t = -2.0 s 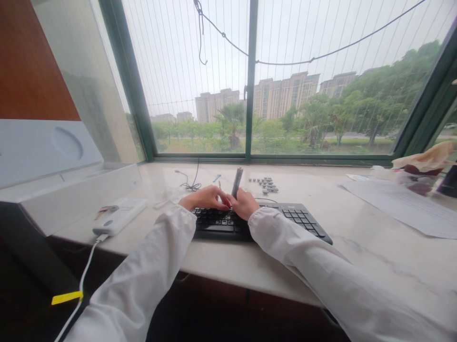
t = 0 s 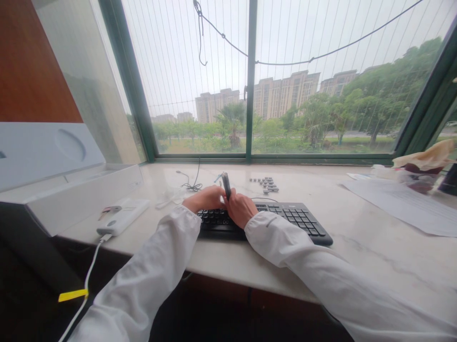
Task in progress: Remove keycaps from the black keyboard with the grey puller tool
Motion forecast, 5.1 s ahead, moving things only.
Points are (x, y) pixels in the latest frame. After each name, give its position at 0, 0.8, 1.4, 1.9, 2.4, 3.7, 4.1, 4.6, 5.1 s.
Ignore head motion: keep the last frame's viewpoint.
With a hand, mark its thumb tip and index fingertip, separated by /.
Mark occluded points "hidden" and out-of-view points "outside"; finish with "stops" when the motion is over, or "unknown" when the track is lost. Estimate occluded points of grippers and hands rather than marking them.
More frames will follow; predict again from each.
grey keycap puller tool: (227, 186) (225, 187) (225, 187) (226, 187) (240, 170) (240, 176) (278, 160) (284, 164) (286, 164)
small black keycap: hidden hidden hidden hidden hidden (233, 189) (227, 183) (227, 187) (240, 179)
left hand: (225, 206)/(226, 204) (225, 209)/(229, 206) (225, 209)/(228, 205) (225, 209)/(227, 206) (228, 209)/(232, 207) (232, 192)/(233, 190) (228, 188)/(228, 185) (227, 189)/(227, 188) (242, 181)/(239, 181)
right hand: (226, 198)/(230, 198) (224, 199)/(230, 199) (226, 199)/(229, 198) (225, 199)/(230, 198) (236, 182)/(240, 182) (234, 189)/(235, 194) (266, 170)/(264, 175) (275, 173)/(275, 176) (277, 170)/(276, 175)

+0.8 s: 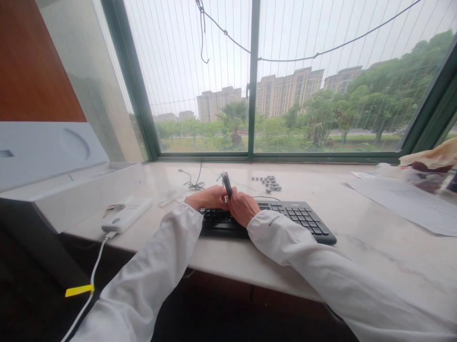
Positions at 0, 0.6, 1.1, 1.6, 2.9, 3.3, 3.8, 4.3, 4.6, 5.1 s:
grey keycap puller tool: (228, 185) (227, 185) (228, 186) (243, 168) (243, 175) (281, 159) (287, 163) (289, 162) (288, 162) (285, 165)
small black keycap: hidden hidden hidden hidden (236, 187) (230, 182) (229, 185) (242, 178) (247, 178) (248, 179)
left hand: (228, 207)/(231, 204) (227, 207)/(231, 204) (228, 207)/(230, 204) (230, 207)/(234, 206) (235, 191)/(236, 188) (230, 187)/(230, 184) (230, 187)/(229, 186) (244, 180)/(241, 179) (249, 178)/(247, 178) (248, 179)/(247, 179)
right hand: (227, 198)/(232, 197) (228, 197)/(232, 197) (227, 197)/(232, 197) (239, 180)/(243, 180) (236, 188)/(237, 193) (269, 169)/(267, 174) (278, 171)/(278, 175) stops

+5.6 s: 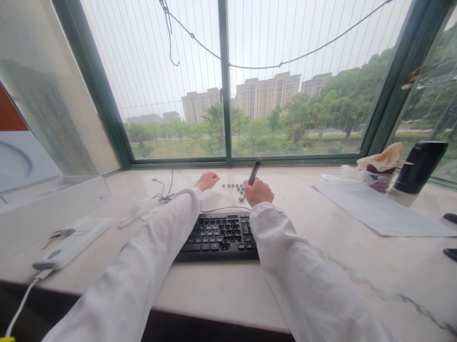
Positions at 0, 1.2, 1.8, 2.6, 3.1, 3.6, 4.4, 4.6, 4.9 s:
grey keycap puller tool: (253, 173) (253, 175) (252, 176) (251, 176) (250, 177) (242, 176) (236, 179) (236, 180) (234, 187)
left hand: (221, 180)/(219, 181) (196, 341)/outside (202, 341)/outside (206, 329)/(220, 336) (141, 271)/(149, 305) (186, 177)/(185, 192) (194, 196)/(190, 201) (199, 199)/(196, 204) (209, 214)/(208, 216)
right hand: (247, 182)/(249, 185) (245, 186)/(249, 189) (245, 187)/(249, 189) (244, 187)/(248, 189) (243, 188)/(247, 190) (237, 188)/(242, 191) (230, 190)/(236, 190) (226, 191)/(232, 195) (220, 201)/(228, 205)

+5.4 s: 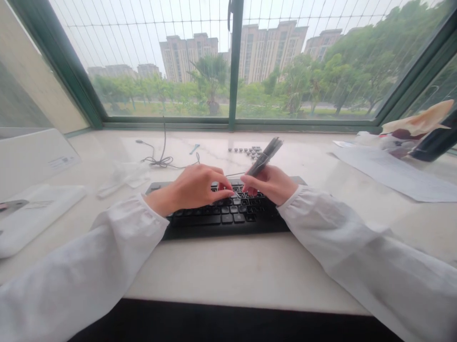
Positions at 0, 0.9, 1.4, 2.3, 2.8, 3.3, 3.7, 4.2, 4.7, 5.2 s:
grey keycap puller tool: (262, 161) (252, 162) (246, 158) (245, 159) (244, 159) (246, 158) (245, 160) (238, 161) (231, 164) (239, 158)
right hand: (238, 177)/(245, 184) (234, 183)/(244, 186) (233, 180)/(239, 183) (232, 179)/(235, 180) (232, 180)/(236, 182) (232, 177)/(237, 181) (233, 180)/(235, 181) (228, 183)/(231, 184) (224, 185)/(230, 184) (229, 178)/(230, 182)

